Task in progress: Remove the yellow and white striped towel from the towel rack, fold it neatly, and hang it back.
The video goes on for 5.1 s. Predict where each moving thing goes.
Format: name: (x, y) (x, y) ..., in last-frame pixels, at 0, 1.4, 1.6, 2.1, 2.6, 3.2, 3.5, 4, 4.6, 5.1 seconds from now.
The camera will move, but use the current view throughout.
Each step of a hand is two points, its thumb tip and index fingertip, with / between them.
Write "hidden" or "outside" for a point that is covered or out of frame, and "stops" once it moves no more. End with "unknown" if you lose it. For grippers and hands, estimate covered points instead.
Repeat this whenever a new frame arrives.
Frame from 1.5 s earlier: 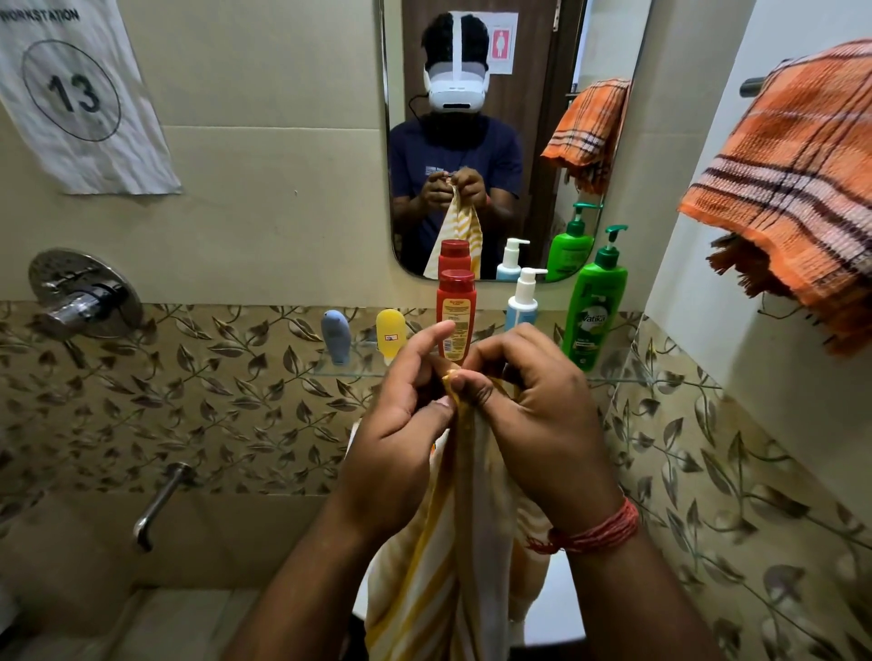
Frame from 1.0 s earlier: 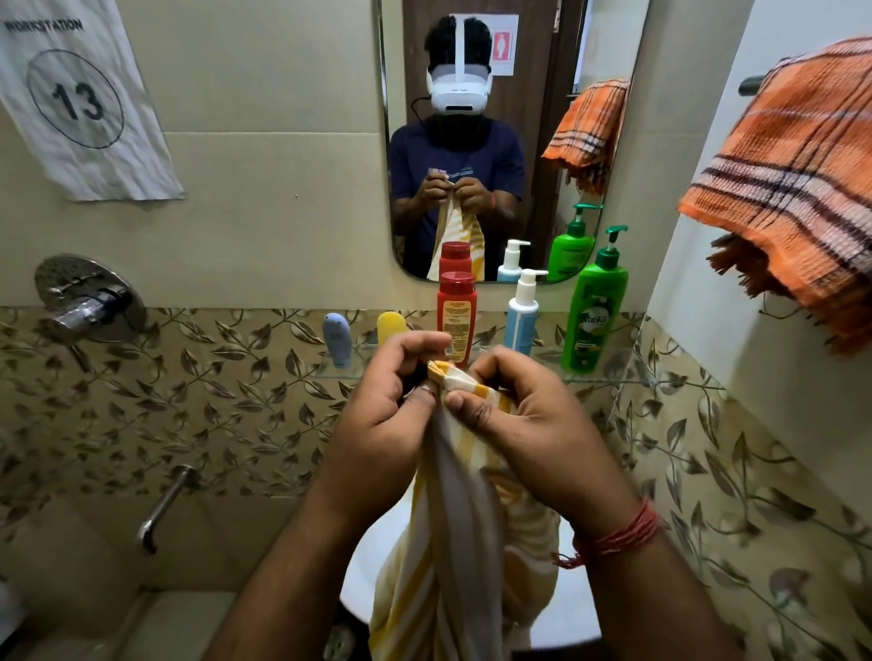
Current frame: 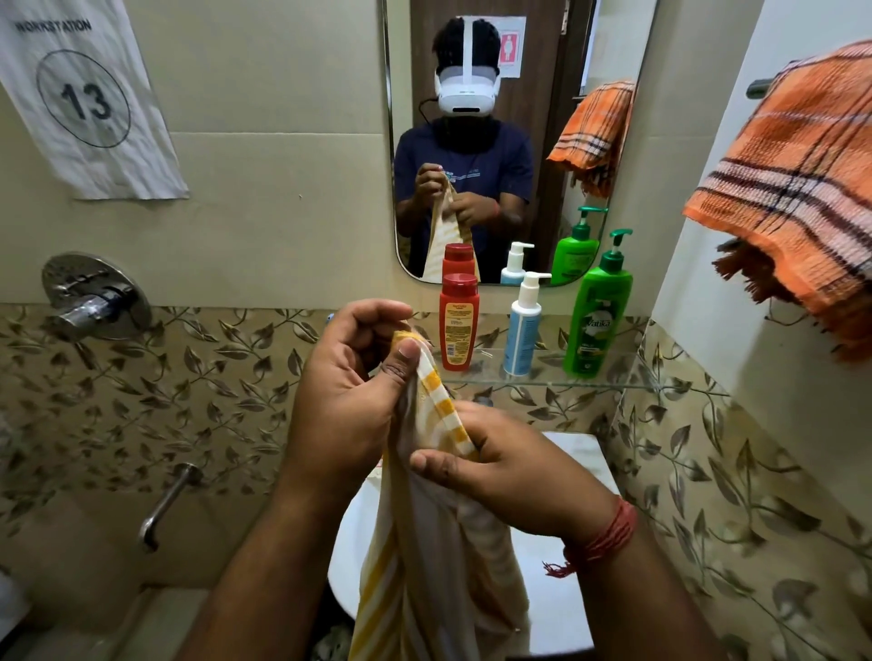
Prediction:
yellow and white striped towel: (436, 532) (414, 516) (418, 516) (438, 544) (483, 570) (444, 544) (441, 563) outside outside outside
left hand: (414, 342)/(410, 313) (229, 307)/(246, 292) (231, 312)/(241, 296) (353, 327)/(366, 322) (488, 438)/(484, 425) (296, 334)/(300, 326) (253, 347)/(255, 336) (476, 485)/(482, 462) (463, 481)/(456, 496) (367, 451)/(368, 460)
right hand: (413, 452)/(408, 448) (476, 458)/(502, 478) (494, 450)/(517, 477) (479, 427)/(507, 460) (472, 418)/(482, 448) (522, 472)/(551, 505) (545, 480)/(569, 503) (472, 485)/(489, 501) (520, 564)/(576, 592) (595, 551)/(607, 584)

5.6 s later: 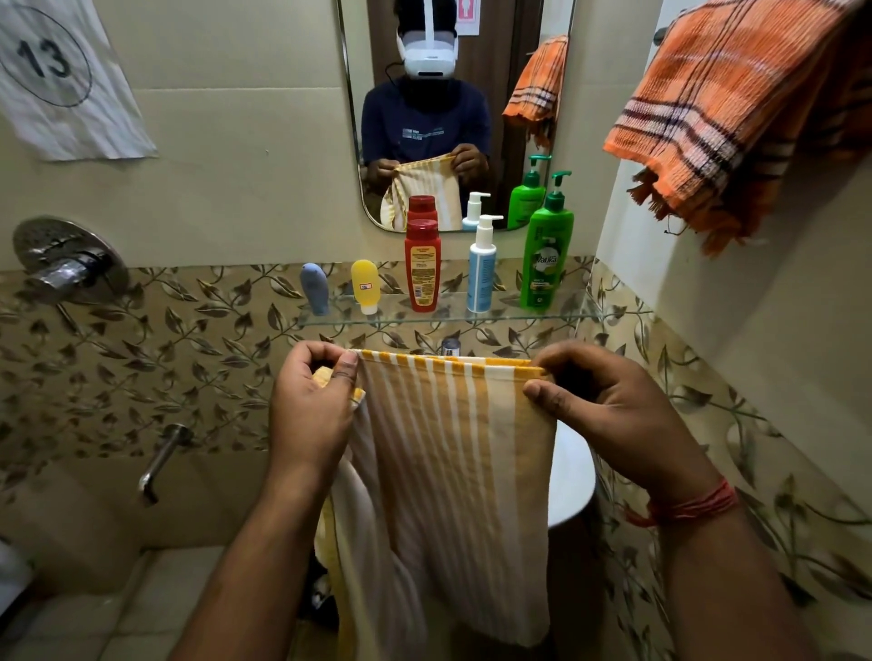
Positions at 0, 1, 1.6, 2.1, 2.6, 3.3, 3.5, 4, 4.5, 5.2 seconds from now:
yellow and white striped towel: (436, 497) (450, 507) (497, 523) (443, 474) (412, 460) (405, 457) (403, 437) (395, 420) (380, 417) (420, 413)
left hand: (346, 351)/(348, 355) (379, 339)/(379, 345) (440, 324)/(468, 343) (435, 348)/(437, 326) (423, 347)/(420, 325) (404, 330)/(405, 323) (362, 305)/(366, 301) (308, 275)/(308, 270) (244, 291)/(240, 286) (267, 301)/(263, 296)
right hand: (527, 387)/(527, 375) (560, 382)/(562, 392) (459, 394)/(450, 385) (440, 351)/(445, 347) (418, 335)/(425, 331) (410, 352)/(410, 341) (424, 397)/(425, 399) (503, 430)/(474, 423) (498, 385)/(518, 396) (534, 327)/(539, 319)

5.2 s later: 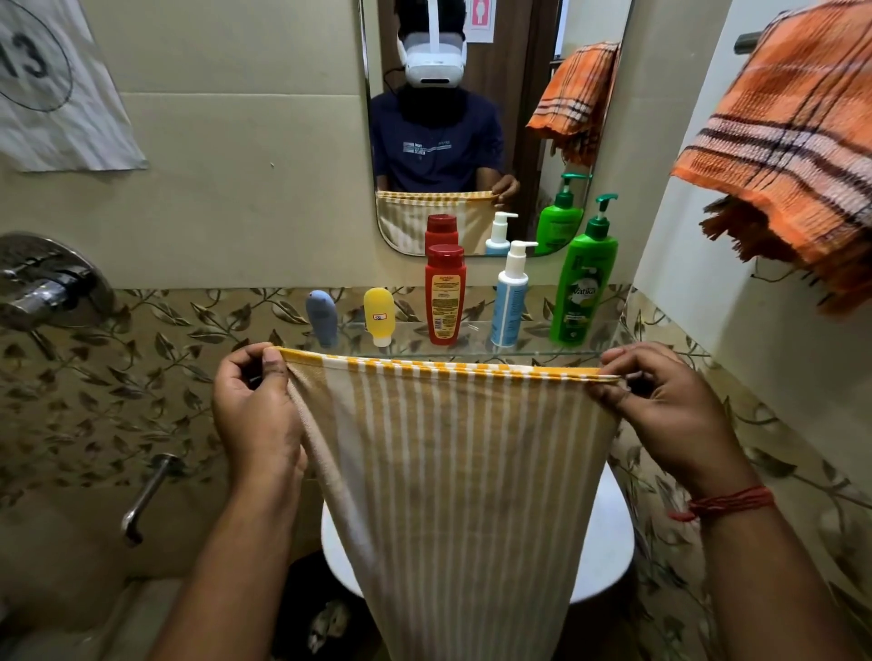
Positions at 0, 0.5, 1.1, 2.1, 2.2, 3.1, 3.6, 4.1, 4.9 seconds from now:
yellow and white striped towel: (456, 497) (482, 480) (497, 470) (506, 502) (515, 509) (514, 545) (486, 555) (465, 545) (441, 520)
left hand: (269, 349)/(265, 345) (284, 332)/(284, 331) (289, 314)/(288, 311) (244, 317)/(241, 316) (259, 326)/(259, 327) (279, 365)/(277, 357) (309, 359)/(308, 351) (327, 351)/(325, 341) (252, 354)/(244, 344)
right hand: (591, 387)/(601, 381) (651, 354)/(659, 331) (685, 340)/(670, 340) (764, 362)/(750, 332) (777, 355)/(750, 330) (739, 410)/(719, 399) (670, 454)/(644, 429) (573, 418)/(551, 418) (595, 430)/(583, 403)

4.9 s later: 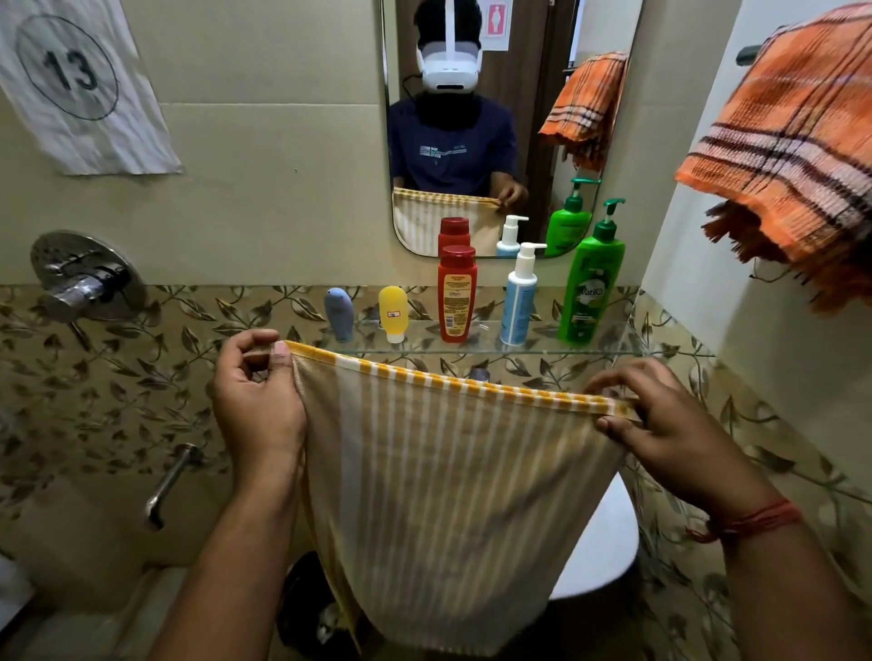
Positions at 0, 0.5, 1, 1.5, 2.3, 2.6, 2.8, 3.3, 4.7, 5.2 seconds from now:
yellow and white striped towel: (450, 497) (441, 502) (459, 517) (452, 522) (464, 520) (471, 519) (473, 517) (475, 510) (476, 488) (500, 484)
left hand: (279, 341)/(273, 332) (277, 343)/(269, 332) (373, 339)/(372, 327) (451, 356)/(448, 342) (455, 387)/(459, 364) (456, 389)/(450, 380) (458, 387)/(452, 387) (468, 386)/(460, 386) (423, 357)/(422, 360) (433, 356)/(431, 343)
right hand: (596, 420)/(585, 394) (614, 406)/(592, 393) (540, 457)/(507, 425) (462, 387)/(471, 380) (468, 378)/(473, 375) (482, 385)/(471, 371) (486, 385)/(473, 372) (480, 383)/(468, 374) (500, 414)/(504, 406) (518, 396)/(541, 405)

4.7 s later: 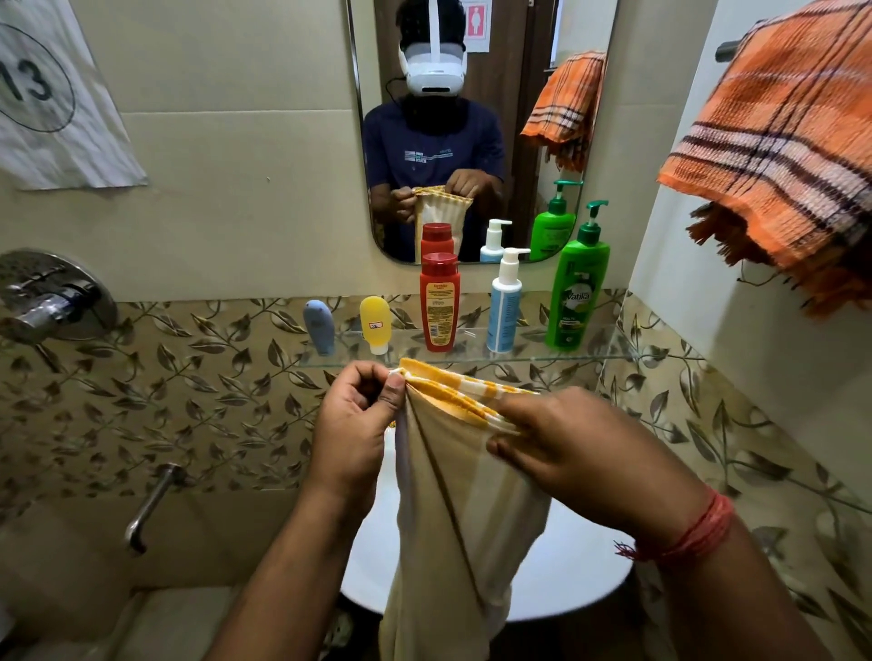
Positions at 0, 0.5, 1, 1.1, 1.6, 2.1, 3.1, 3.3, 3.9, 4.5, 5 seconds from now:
yellow and white striped towel: (456, 518) (481, 514) (493, 517) (490, 518) (467, 511) (472, 519) (466, 535) (477, 524) (479, 588) (484, 629) (490, 590)
left hand: (398, 376)/(398, 379) (408, 376)/(407, 361) (435, 393)/(446, 381) (430, 384)/(437, 377) (411, 340)/(417, 340) (400, 332)/(405, 327) (365, 326)/(346, 267) (435, 413)/(437, 405) (449, 563)/(445, 477) (443, 546)/(451, 464) (437, 457)/(423, 422)
right hand: (480, 438)/(485, 427) (498, 418)/(521, 428) (517, 400)/(531, 413) (513, 408)/(527, 421) (527, 371)/(542, 387) (538, 354)/(556, 369) (572, 315)/(582, 303) (585, 286)/(593, 261) (552, 415)/(537, 382) (556, 474)/(531, 409) (547, 496)/(564, 388)

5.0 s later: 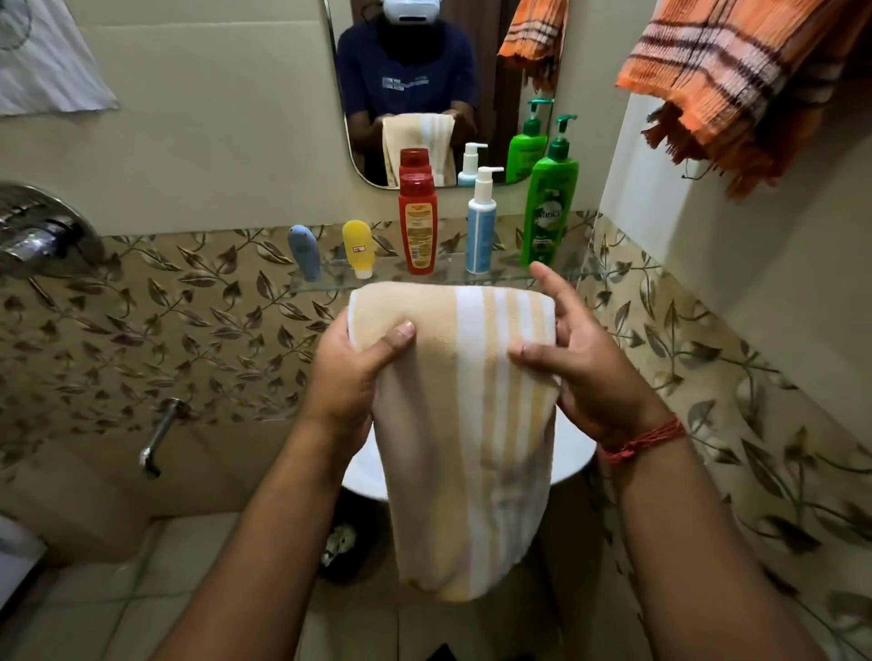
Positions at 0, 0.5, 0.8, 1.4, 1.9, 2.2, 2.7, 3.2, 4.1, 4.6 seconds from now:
yellow and white striped towel: (461, 429) (457, 436) (468, 423) (442, 371) (444, 358) (461, 347) (634, 201) outside outside outside
left hand: (414, 328)/(402, 304) (408, 314)/(376, 285) (422, 358)/(400, 273) (387, 268)/(366, 232) (391, 256)/(399, 234) (391, 229)/(404, 213) outside outside outside outside
right hand: (506, 353)/(524, 273) (499, 338)/(511, 282) (509, 339)/(511, 287) (496, 303)/(507, 221) (512, 261)/(507, 253) (507, 232)/(519, 237) outside unknown

